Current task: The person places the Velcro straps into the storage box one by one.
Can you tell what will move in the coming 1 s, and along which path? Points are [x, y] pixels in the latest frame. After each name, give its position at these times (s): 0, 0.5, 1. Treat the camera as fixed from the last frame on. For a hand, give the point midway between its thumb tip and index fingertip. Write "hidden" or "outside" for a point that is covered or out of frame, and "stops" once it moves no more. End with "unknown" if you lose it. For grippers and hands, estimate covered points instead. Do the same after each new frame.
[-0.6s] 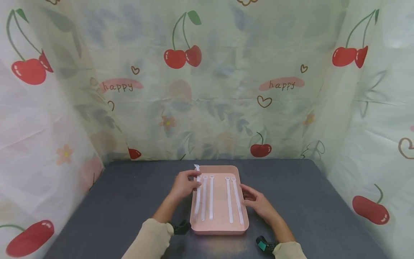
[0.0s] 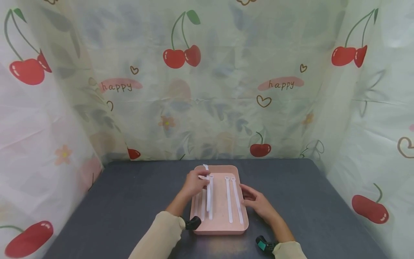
white Velcro strap: [208, 189] [218, 191] [220, 196]
left hand: [210, 176] [219, 181] [220, 186]

